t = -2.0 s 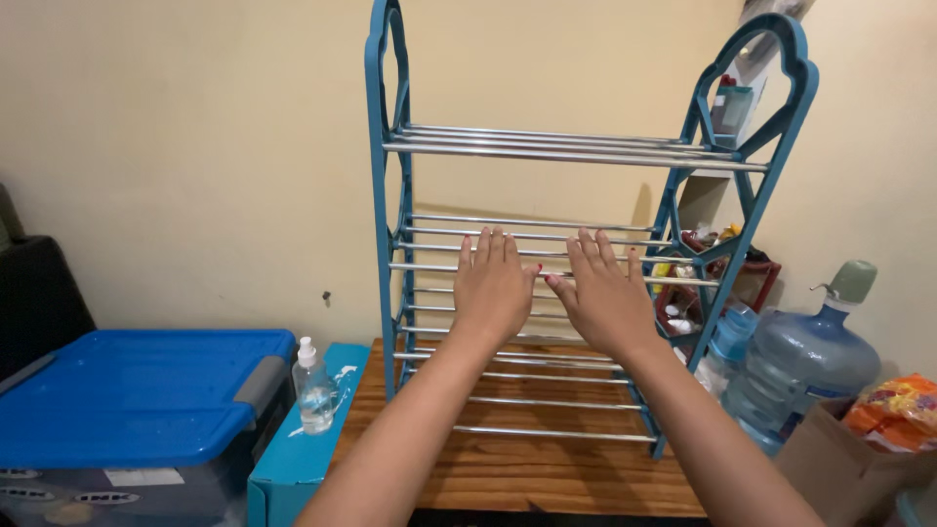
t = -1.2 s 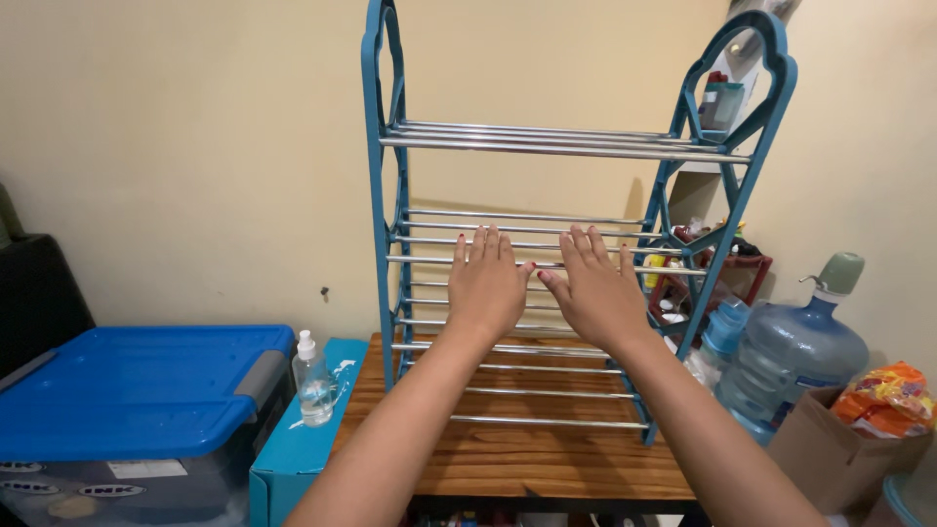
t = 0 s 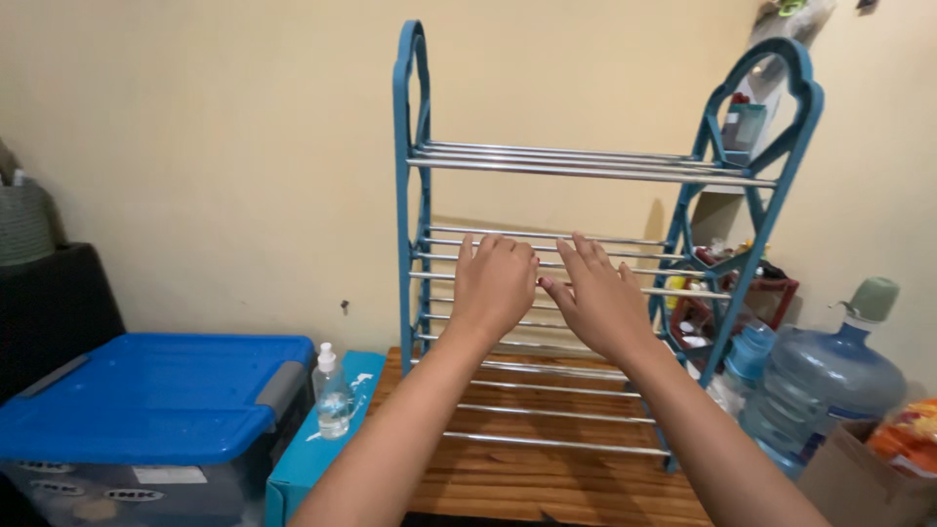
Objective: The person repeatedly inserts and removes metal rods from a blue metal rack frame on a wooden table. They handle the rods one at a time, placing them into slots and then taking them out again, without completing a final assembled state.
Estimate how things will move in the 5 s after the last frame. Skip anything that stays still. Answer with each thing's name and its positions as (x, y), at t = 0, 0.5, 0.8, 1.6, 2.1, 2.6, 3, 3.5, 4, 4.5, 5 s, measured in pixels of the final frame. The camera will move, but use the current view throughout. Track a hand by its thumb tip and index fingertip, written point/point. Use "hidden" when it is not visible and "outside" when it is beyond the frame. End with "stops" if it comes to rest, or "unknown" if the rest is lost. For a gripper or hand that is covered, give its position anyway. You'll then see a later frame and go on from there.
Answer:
silver metal rod: (590, 173) (590, 173) (590, 173) (580, 179) (588, 186) (593, 185) (567, 176) (564, 186) (562, 186) (538, 212) (549, 349)
left hand: (533, 259)/(528, 260) (444, 189)/(448, 158) (411, 184)/(413, 146) (405, 186)/(411, 163) (426, 200)/(415, 165) (546, 207)/(545, 172) (630, 183)/(638, 181) (638, 189)/(622, 192) (631, 188)/(624, 186) (614, 214)/(608, 215) (602, 350)/(603, 337)
right hand: (545, 283)/(563, 242) (491, 209)/(490, 198) (443, 189)/(443, 168) (420, 174)/(411, 169) (446, 190)/(442, 176) (589, 191)/(591, 182) (747, 184)/(735, 184) (760, 185)/(737, 181) (758, 186)/(737, 179) (714, 202)/(711, 193) (614, 352)/(614, 339)

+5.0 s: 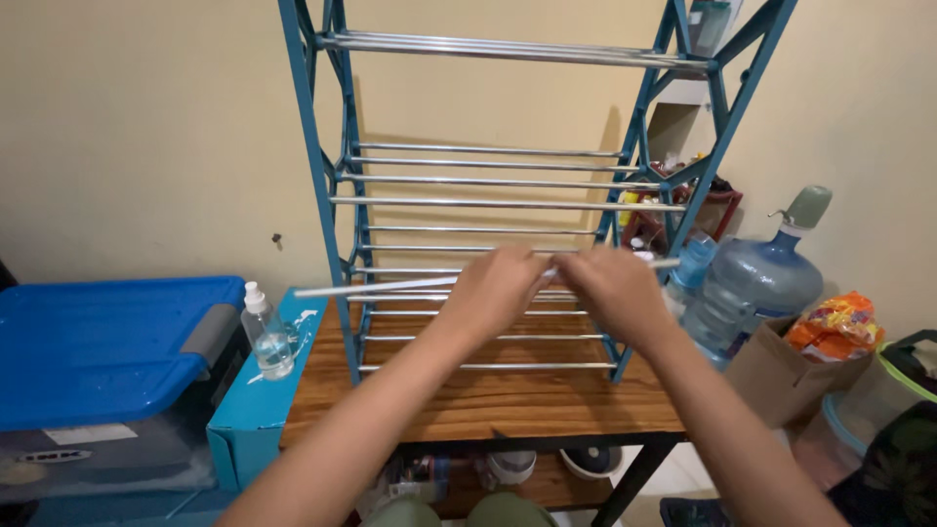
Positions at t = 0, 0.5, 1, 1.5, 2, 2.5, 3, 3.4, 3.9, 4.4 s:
silver metal rod: (490, 278) (589, 374) outside outside outside hidden hidden hidden hidden hidden
left hand: (547, 275)/(549, 262) (567, 377)/(577, 371) (804, 524)/(812, 517) outside outside (711, 383)/(734, 360) (442, 218)/(450, 192) (333, 163)/(308, 136) (339, 160)/(336, 148) (327, 154)/(336, 156)
right hand: (560, 276)/(560, 263) (646, 403)/(636, 386) outside outside outside (721, 381)/(734, 358) (507, 242)/(510, 212) (383, 214)/(383, 191) (366, 212)/(382, 206) (349, 211)/(355, 208)

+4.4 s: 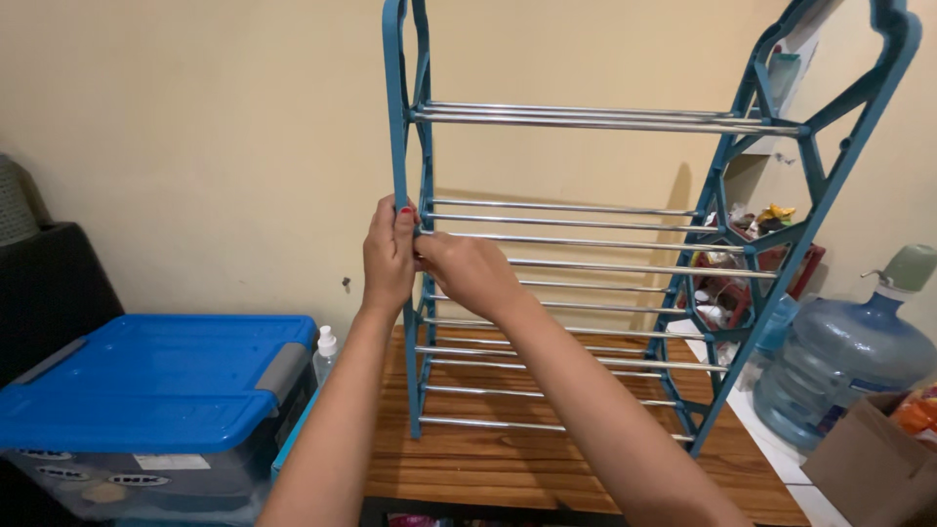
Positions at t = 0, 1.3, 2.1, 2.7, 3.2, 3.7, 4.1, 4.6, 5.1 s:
silver metal rod: (589, 265) (591, 274) (563, 270) (574, 274) (536, 286) (553, 358) (570, 369) (560, 362) (561, 365)
left hand: (406, 209)/(412, 209) (413, 210)/(403, 189) (635, 277)/(639, 269) (656, 283)/(639, 283) (602, 282)/(591, 272) (609, 354)/(591, 344) (599, 365)/(598, 363) (599, 356)/(598, 361) (607, 361)/(603, 360)
right hand: (422, 262)/(427, 260) (431, 278)/(437, 265) (714, 277)/(734, 253) (759, 277)/(767, 267) (761, 280)/(766, 263) (721, 324)/(723, 309) (729, 361)/(744, 342) (719, 376)/(729, 353) (723, 376)/(735, 351)

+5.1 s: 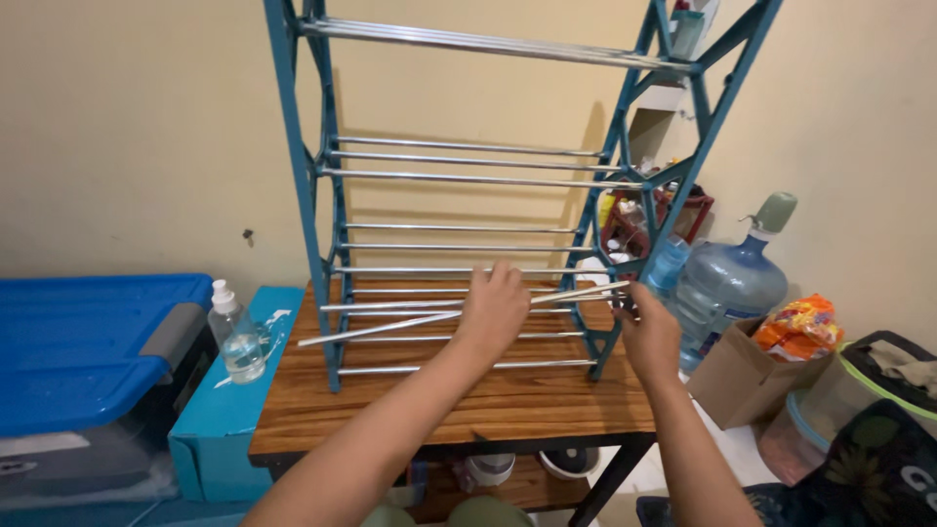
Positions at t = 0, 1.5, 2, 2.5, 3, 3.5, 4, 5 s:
silver metal rod: (471, 312) (481, 314) (462, 304) (483, 310) (473, 312) (619, 365) (803, 504) outside
silver metal rod: (471, 303) (476, 307) (472, 306) (475, 302) (474, 315) (623, 366) (812, 503) outside
left hand: (514, 305)/(510, 304) (532, 309)/(514, 305) (539, 298)/(518, 314) (530, 308)/(516, 307) (515, 315)/(495, 324) (646, 336)/(645, 349) (809, 452)/(793, 456) outside
right hand: (614, 311)/(624, 287) (615, 308)/(622, 287) (613, 308)/(621, 285) (616, 307)/(624, 284) (624, 304)/(634, 281) (651, 347)/(619, 349) (821, 486)/(798, 476) outside

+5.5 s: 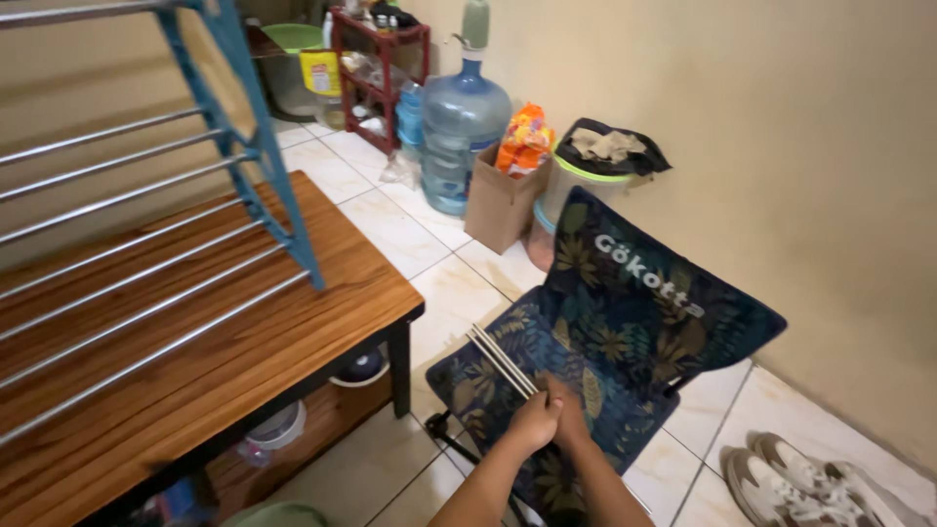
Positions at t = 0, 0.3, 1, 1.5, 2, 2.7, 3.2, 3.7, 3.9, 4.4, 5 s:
silver metal rod: (545, 405) (519, 395) (519, 395) hidden hidden hidden hidden hidden hidden hidden hidden
silver metal rod: (549, 404) (521, 394) (521, 394) hidden hidden hidden hidden hidden hidden hidden hidden
left hand: (560, 397)/(554, 391) (535, 377)/(525, 358) outside unknown
right hand: (538, 394)/(540, 370) (518, 358)/(520, 327) (106, 330)/(65, 281) outside unknown

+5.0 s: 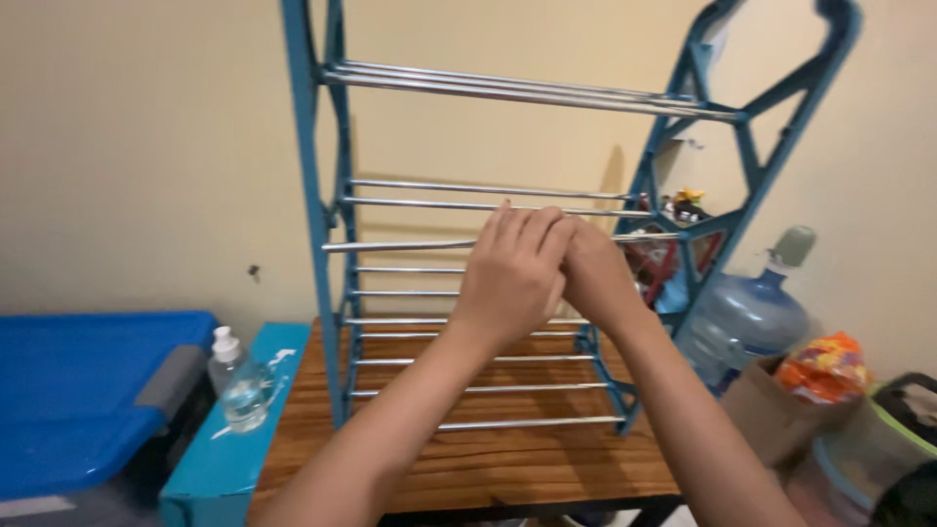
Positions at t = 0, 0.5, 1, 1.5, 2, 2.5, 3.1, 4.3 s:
silver metal rod: (509, 242) (496, 241) (488, 226) (494, 239) (494, 246) (480, 242) (553, 277) (310, 324)
left hand: (554, 266)/(568, 226) (639, 238)/(638, 236) (634, 242)/(631, 236) (634, 238)/(631, 235) (658, 239)/(644, 237) (642, 227)/(621, 248) (630, 238)/(624, 256) (341, 321)/(323, 296)
right hand: (543, 257)/(538, 232) (690, 227)/(685, 220) (692, 229)/(694, 229) (700, 230)/(695, 228) (696, 231)/(693, 228) (700, 235)/(699, 227) (696, 228)/(688, 216) (355, 338)/(345, 323)

